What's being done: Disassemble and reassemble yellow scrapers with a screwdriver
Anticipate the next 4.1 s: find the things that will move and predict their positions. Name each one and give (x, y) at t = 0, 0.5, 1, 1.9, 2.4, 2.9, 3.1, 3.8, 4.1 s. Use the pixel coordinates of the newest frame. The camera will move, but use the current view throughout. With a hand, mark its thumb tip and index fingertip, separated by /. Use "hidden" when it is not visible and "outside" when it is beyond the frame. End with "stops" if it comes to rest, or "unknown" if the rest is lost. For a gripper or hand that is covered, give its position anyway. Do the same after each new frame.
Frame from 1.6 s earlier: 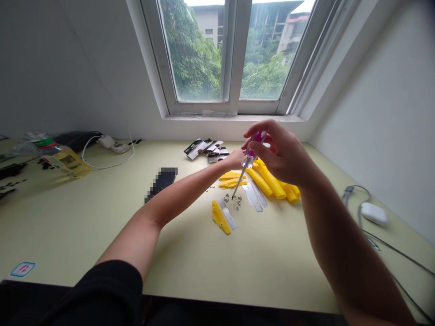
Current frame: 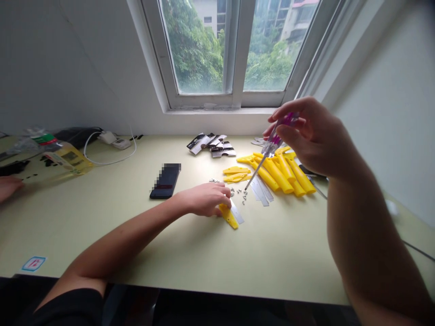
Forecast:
purple-handled screwdriver: (268, 149) (271, 147) (279, 143) (284, 142) (281, 142) (284, 142) (284, 142) (307, 123) (306, 125)
yellow scraper clamp plate: (228, 216) (230, 196) (235, 161) (240, 169) stops
steel scraper blade: (237, 213) (237, 213) (237, 213) (237, 213) (243, 215) (262, 240) (260, 259) (267, 209) (269, 195)
left hand: (222, 216)/(231, 212) (223, 199)/(228, 198) (231, 167)/(227, 171) (233, 171)/(233, 172) (239, 211)/(243, 215) (268, 303)/(255, 272) (258, 305)/(252, 298) (268, 194)/(265, 196) (264, 201)/(257, 199)
right hand: (277, 130)/(277, 121) (279, 129)/(281, 118) (288, 124)/(292, 112) (294, 121)/(299, 109) (292, 121)/(295, 111) (297, 120)/(300, 109) (296, 121)/(298, 110) (333, 93)/(335, 80) (329, 95)/(333, 81)

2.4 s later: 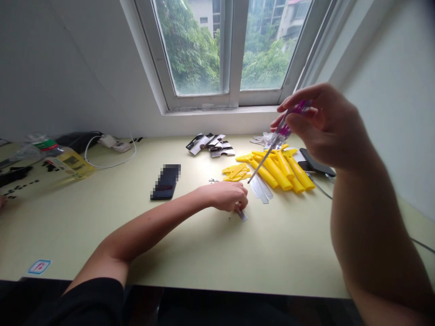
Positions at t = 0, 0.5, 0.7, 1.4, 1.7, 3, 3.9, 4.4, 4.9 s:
purple-handled screwdriver: (275, 141) (278, 141) (278, 141) (299, 122) (298, 124) (277, 132) (270, 135) (259, 138) (196, 185)
steel scraper blade: (241, 214) (261, 238) (259, 256) (265, 208) (267, 193) stops
left hand: (238, 211)/(242, 214) (268, 300)/(254, 270) (258, 301)/(252, 296) (267, 192)/(263, 195) (263, 199)/(256, 198) (227, 219)/(226, 224) (213, 173)/(215, 176) (202, 155)/(205, 155) (205, 185)/(206, 184)
right hand: (284, 121)/(286, 110) (289, 119)/(291, 109) (288, 120)/(289, 110) (321, 92)/(323, 80) (318, 94)/(321, 81) (289, 109)/(291, 98) (275, 119)/(279, 103) (251, 139)/(252, 120) (218, 220)/(207, 212)

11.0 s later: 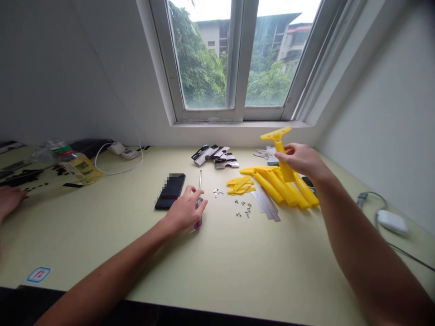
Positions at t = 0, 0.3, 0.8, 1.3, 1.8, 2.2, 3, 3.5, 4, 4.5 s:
steel scraper blade: (273, 208) (273, 208) (273, 208) (273, 208) (271, 210) (270, 211) (263, 198) (224, 190) stops
yellow scraper handle: (282, 156) (243, 169) (228, 198) (220, 223) (218, 226) (220, 227) (221, 227) (223, 234) (224, 236) (226, 238)
left hand: (206, 199)/(204, 194) (226, 177)/(228, 170) (229, 178)/(228, 180) (231, 198)/(226, 194) (230, 203)/(226, 199) (230, 203)/(227, 198) (233, 206)/(229, 198) (237, 210)/(233, 200) stops
right hand: (274, 156)/(279, 154) (237, 170)/(241, 166) (226, 188)/(224, 192) (265, 195)/(260, 196) (270, 214)/(268, 218) (275, 222)/(269, 219) (268, 206)/(271, 208) (234, 190)/(236, 193) (234, 192)/(241, 195) (230, 191)/(237, 195)

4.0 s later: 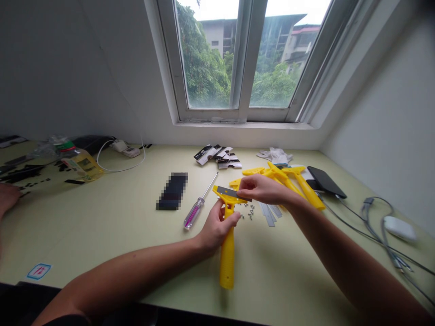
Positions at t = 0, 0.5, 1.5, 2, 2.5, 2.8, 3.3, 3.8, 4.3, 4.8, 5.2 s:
yellow scraper clamp plate: (242, 183) (242, 183) (242, 183) (242, 183) (242, 183) (242, 183) (242, 183) (236, 187) (230, 194) (224, 198) (229, 197)
steel scraper blade: (230, 193) (228, 192) (227, 202) (227, 202) (226, 201) stops
yellow scraper handle: (228, 239) (229, 241) (224, 254) (224, 252) (222, 250) stops
left hand: (240, 212)/(236, 202) (242, 215)/(238, 203) (232, 200)/(231, 207) (232, 201)/(231, 209) (229, 199)/(226, 207) (229, 199)/(226, 207) (230, 199)/(227, 207) (229, 199)/(230, 206) (230, 200)/(230, 206) (232, 204)/(231, 205) (229, 202)/(231, 203)
right hand: (238, 194)/(245, 197) (235, 193)/(242, 197) (248, 179)/(245, 181) (259, 185)/(249, 179) (296, 180)/(283, 180) (266, 178)/(255, 175) (249, 181)/(249, 181) (239, 188)/(235, 185) (238, 180)/(239, 179) (234, 194)/(233, 195) (238, 195)/(238, 197)

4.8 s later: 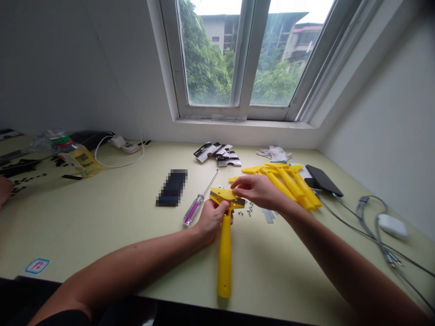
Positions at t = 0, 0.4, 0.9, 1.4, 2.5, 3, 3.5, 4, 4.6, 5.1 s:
yellow scraper clamp plate: (225, 194) (229, 194) (227, 197) (227, 201) (224, 199) (226, 204) (227, 204) (230, 205) stops
steel scraper blade: (223, 198) (223, 197) (216, 195) (215, 195) (212, 194) (218, 195) (223, 195) (228, 196) (231, 197) (235, 198)
yellow scraper handle: (225, 243) (223, 243) (219, 242) (213, 240) (213, 241) (214, 242) (213, 245) (218, 245) (220, 245) (218, 242)
left hand: (232, 200)/(231, 201) (229, 198)/(230, 200) (226, 200)/(232, 202) (229, 201)/(234, 203) (226, 199)/(232, 201) (227, 196)/(234, 204) (227, 196)/(234, 206) (233, 202)/(239, 204) (238, 204)/(239, 202) (237, 201)/(233, 203)
right hand: (234, 191)/(233, 192) (238, 192)/(238, 194) (236, 195)/(237, 197) (235, 201)/(234, 202) (227, 203)/(220, 196) (229, 198)/(223, 196) (227, 201)/(224, 198) (229, 199)/(233, 201) (231, 198)/(235, 202) (234, 195)/(239, 199)

